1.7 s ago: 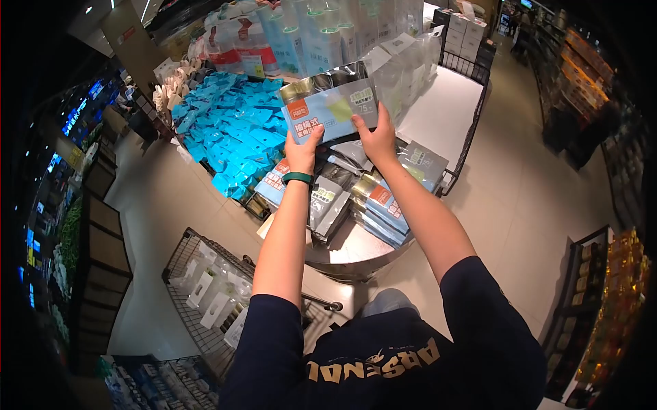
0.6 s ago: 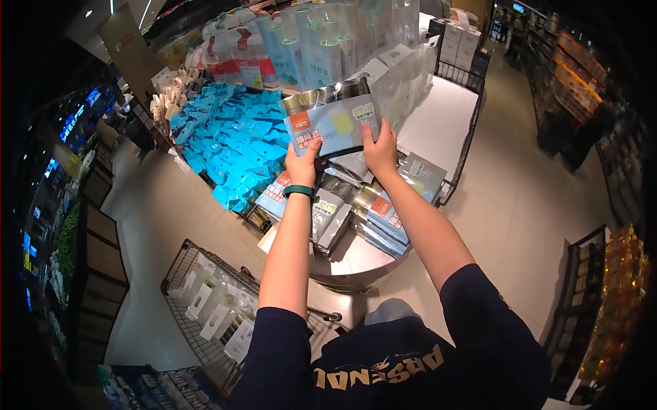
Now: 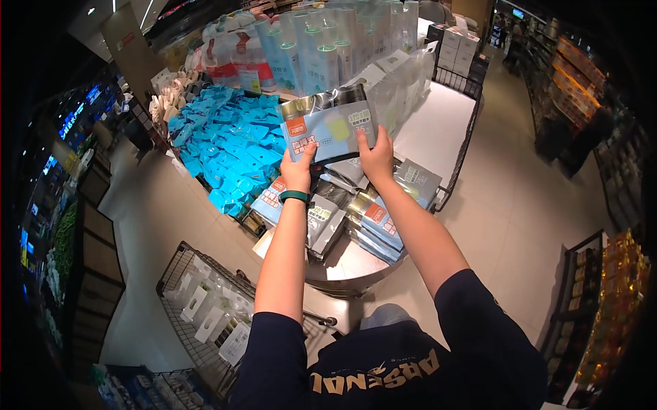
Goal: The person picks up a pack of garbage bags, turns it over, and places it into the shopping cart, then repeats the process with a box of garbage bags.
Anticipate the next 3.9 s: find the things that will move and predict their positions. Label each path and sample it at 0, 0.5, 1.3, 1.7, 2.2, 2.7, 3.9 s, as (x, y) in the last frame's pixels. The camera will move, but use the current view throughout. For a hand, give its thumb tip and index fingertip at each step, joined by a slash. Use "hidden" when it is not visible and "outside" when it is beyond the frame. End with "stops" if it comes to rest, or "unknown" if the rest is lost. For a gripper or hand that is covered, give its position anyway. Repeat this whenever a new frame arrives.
blue-labeled pack of garbage bag rolls: (327, 126) (328, 125) (327, 126) (328, 126) (328, 126) (328, 126) (301, 120)
right hand: (359, 133)/(376, 125) (358, 133)/(377, 125) (358, 133)/(375, 125) (359, 134)/(375, 125) (358, 133)/(375, 126) (358, 133)/(374, 125) (303, 152)/(326, 115)

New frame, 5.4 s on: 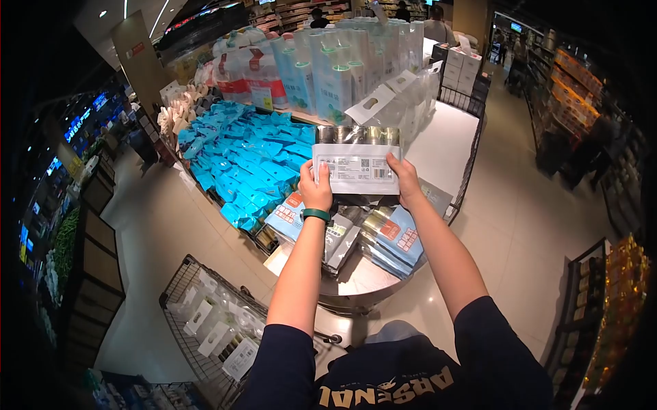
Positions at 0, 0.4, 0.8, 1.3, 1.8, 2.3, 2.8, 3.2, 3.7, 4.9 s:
blue-labeled pack of garbage bag rolls: (356, 161) (357, 162) (358, 162) (360, 161) (360, 161) (363, 165) (317, 323) (234, 353) (236, 363) hidden
blue-labeled pack of garbage bag rolls: (352, 182) (352, 182) (352, 182) (352, 182) (352, 182) (352, 182) (352, 182) (352, 182) (352, 182) (355, 169)
left hand: (324, 164)/(317, 161) (319, 164)/(316, 162) (318, 163)/(317, 162) (318, 162)/(317, 161) (317, 164)/(315, 161) (321, 165)/(305, 159) (308, 345)/(309, 332) (227, 368)/(221, 370) (240, 378)/(233, 378) (338, 185)/(328, 176)
right hand: (389, 154)/(383, 156) (388, 156)/(381, 158) (388, 155)/(382, 158) (388, 155)/(381, 158) (387, 157)/(381, 159) (396, 150)/(387, 151) (332, 308)/(324, 298) (244, 344)/(245, 331) (248, 361)/(247, 350) (387, 167)/(392, 152)

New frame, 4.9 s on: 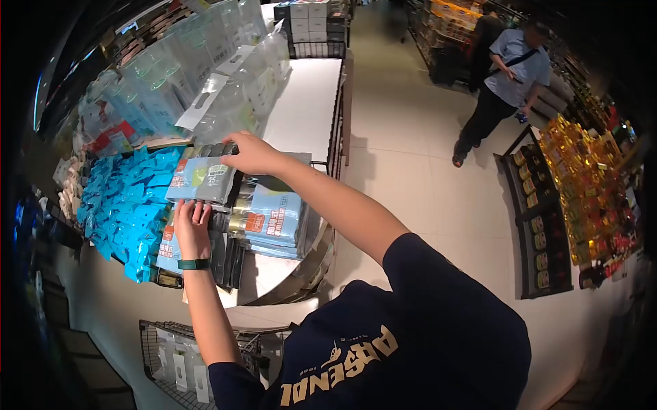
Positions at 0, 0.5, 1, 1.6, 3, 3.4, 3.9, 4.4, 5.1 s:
blue-labeled pack of garbage bag rolls: (202, 176) (201, 182) (195, 159) (204, 170) (206, 169) (206, 167) stops
left hand: (189, 203)/(184, 196) (187, 194)/(174, 198) (166, 190)/(168, 179) (188, 184)/(187, 180) (183, 180)/(182, 178) stops
right hand: (221, 162)/(227, 142) (212, 164)/(221, 147) (212, 107)/(214, 81) (224, 150)/(230, 151) (223, 145)/(238, 149) stops

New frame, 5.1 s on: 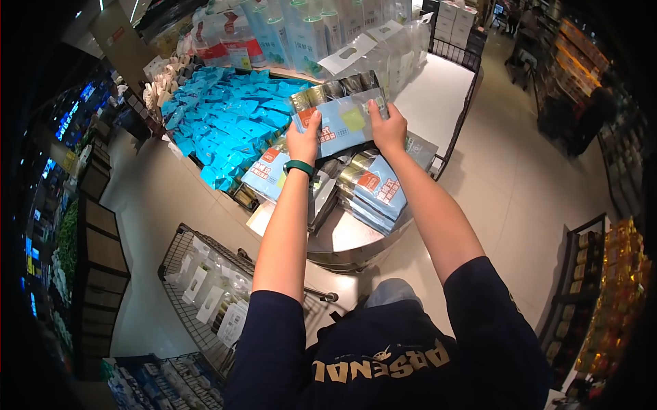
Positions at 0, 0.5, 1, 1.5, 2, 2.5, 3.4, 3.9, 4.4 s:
left hand: (317, 112)/(314, 113) (317, 112)/(314, 114) (316, 113)/(313, 114) (315, 112)/(312, 114) (314, 112)/(311, 114) (312, 111)/(311, 115) (303, 111)/(309, 114) (315, 117)/(312, 114) (313, 117)/(310, 114)
right hand: (370, 103)/(378, 111) (370, 103)/(378, 112) (365, 106)/(377, 112) (354, 114)/(381, 107) (367, 105)/(381, 108) stops

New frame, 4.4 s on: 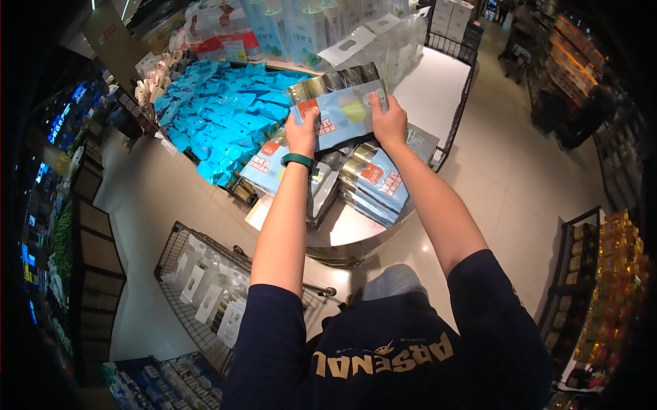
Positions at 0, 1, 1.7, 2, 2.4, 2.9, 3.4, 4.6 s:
blue-labeled pack of garbage bag rolls: (338, 107) (334, 95) (390, 101) (372, 110) (349, 114) stops
left hand: (314, 108)/(311, 106) (326, 106)/(309, 101) (392, 110)/(377, 78) (348, 109)/(343, 110) (307, 114)/(318, 124) (306, 114)/(316, 128) (310, 112)/(320, 118) (313, 115)/(319, 118)
right hand: (372, 96)/(381, 102) (367, 98)/(371, 81) (423, 73)/(405, 61) (392, 72)/(376, 69) (373, 90)/(365, 97) stops

